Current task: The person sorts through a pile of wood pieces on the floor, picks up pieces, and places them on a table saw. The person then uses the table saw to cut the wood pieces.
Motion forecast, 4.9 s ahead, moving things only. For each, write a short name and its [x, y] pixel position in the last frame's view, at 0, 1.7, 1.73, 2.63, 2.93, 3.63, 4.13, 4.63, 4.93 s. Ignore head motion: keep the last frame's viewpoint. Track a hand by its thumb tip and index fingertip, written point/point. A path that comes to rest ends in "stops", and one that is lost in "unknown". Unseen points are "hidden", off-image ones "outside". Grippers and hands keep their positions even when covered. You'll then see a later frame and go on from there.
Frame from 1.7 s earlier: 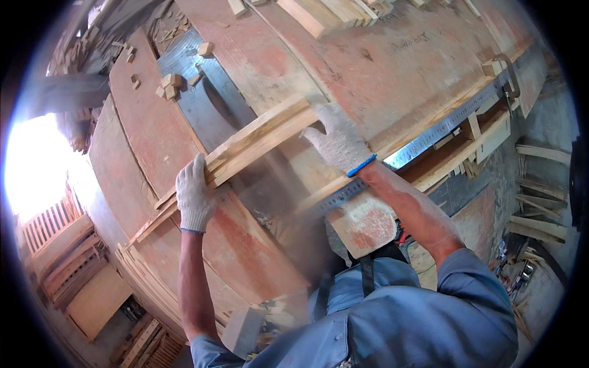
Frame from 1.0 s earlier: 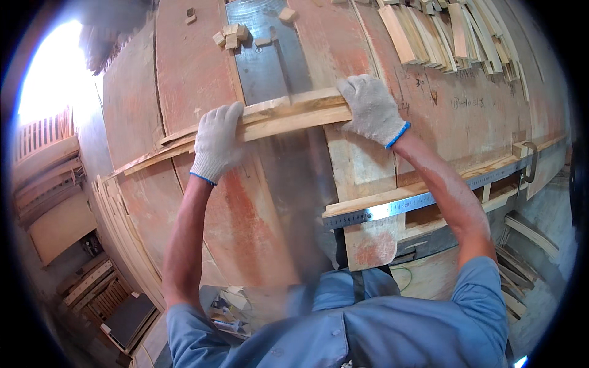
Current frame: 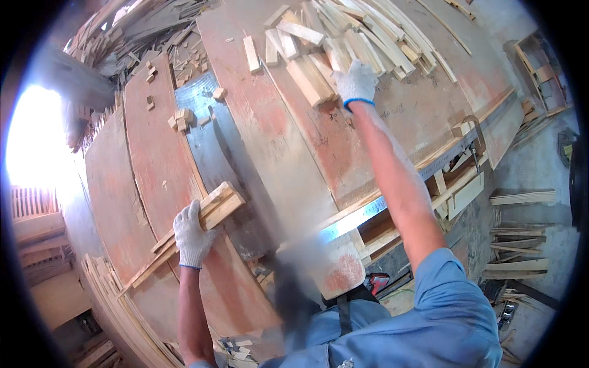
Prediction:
bundle of long wood strips: [184, 232] [220, 207] [221, 206] [202, 202] [196, 198] [175, 197] [181, 238] [203, 252] [203, 250]
bunch of short wood blocks: hidden hidden hidden hidden hidden [253, 137] [320, 71] hidden hidden
left hand: [215, 229]/[196, 202] [230, 224]/[210, 192] [229, 222]/[209, 191] [229, 211]/[210, 181] [225, 201]/[208, 171] [219, 182]/[198, 156] [236, 213]/[217, 196] [266, 233]/[250, 210] [225, 244]/[206, 216]
right hand: [335, 72]/[354, 66] [296, 189]/[301, 164] [296, 189]/[301, 164] [283, 180]/[270, 150] [280, 165]/[267, 140] [269, 147]/[272, 125] [309, 92]/[325, 71] [275, 220]/[261, 202] [280, 223]/[262, 198]

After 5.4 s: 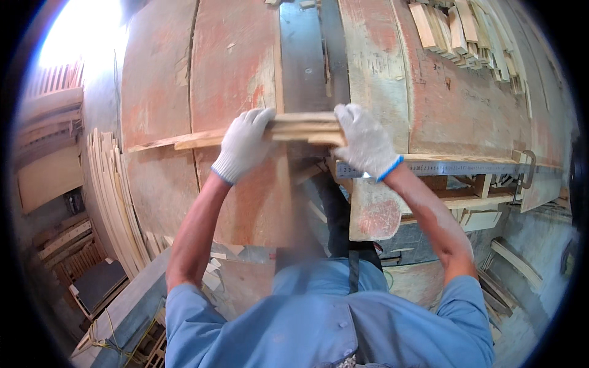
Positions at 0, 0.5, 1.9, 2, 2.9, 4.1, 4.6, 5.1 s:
bundle of long wood strips: [244, 134] [267, 129] [289, 96] [292, 96] [291, 84] [267, 71] [230, 83] [225, 137]
bunch of short wood blocks: hidden hidden hidden hidden hidden hidden [375, 34] [440, 32]
left hand: [267, 142]/[270, 112] [293, 141]/[296, 107] [299, 110]/[304, 78] [297, 111]/[302, 78] [293, 100]/[299, 69] [273, 79]/[273, 59] [263, 82]/[261, 62] [254, 137]/[250, 113]
right hand: [336, 154]/[339, 112] [359, 141]/[368, 108] [383, 104]/[392, 78] [386, 105]/[397, 82] [381, 96]/[389, 80] [366, 74]/[370, 54] [372, 49]/[395, 48] [435, 29]/[458, 34]

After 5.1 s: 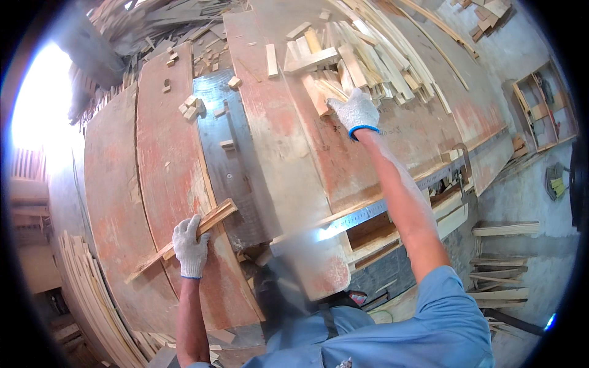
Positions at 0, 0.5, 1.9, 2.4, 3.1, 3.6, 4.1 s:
bundle of long wood strips: [182, 240] [187, 237] [229, 202] [225, 202] [232, 192] [230, 187] [197, 226]
left hand: [206, 236]/[197, 217] [213, 233]/[204, 213] [213, 214]/[214, 197] [214, 214]/[214, 195] [215, 207]/[210, 187] [213, 201]/[209, 181] [179, 236]/[164, 223]
right hand: [329, 93]/[353, 86] [321, 111]/[336, 93] [315, 177]/[310, 169] [318, 176]/[313, 169] [309, 175]/[305, 164] [306, 168]/[303, 158] [272, 219]/[274, 221]

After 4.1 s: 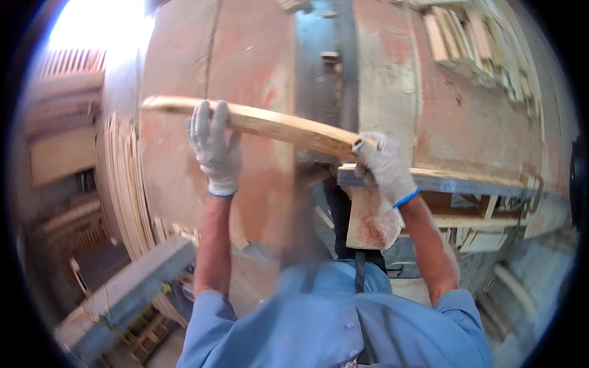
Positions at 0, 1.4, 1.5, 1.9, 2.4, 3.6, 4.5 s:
bundle of long wood strips: [262, 122] [253, 202] [236, 239] [268, 265] hidden hidden hidden
short flat wood slat: hidden [261, 243] [263, 255] [284, 276] [291, 258] hidden hidden
left hand: [236, 129]/[223, 110] [241, 244]/[252, 233] [246, 256]/[254, 246] [269, 277]/[275, 269] [275, 261]/[284, 249] [257, 235]/[265, 231] [277, 252]/[278, 249]
right hand: [354, 143]/[351, 146] [307, 248]/[308, 244] [311, 267]/[312, 262] [311, 262]/[316, 250] [320, 272]/[323, 267] [294, 238]/[304, 234] [237, 225]/[243, 219]

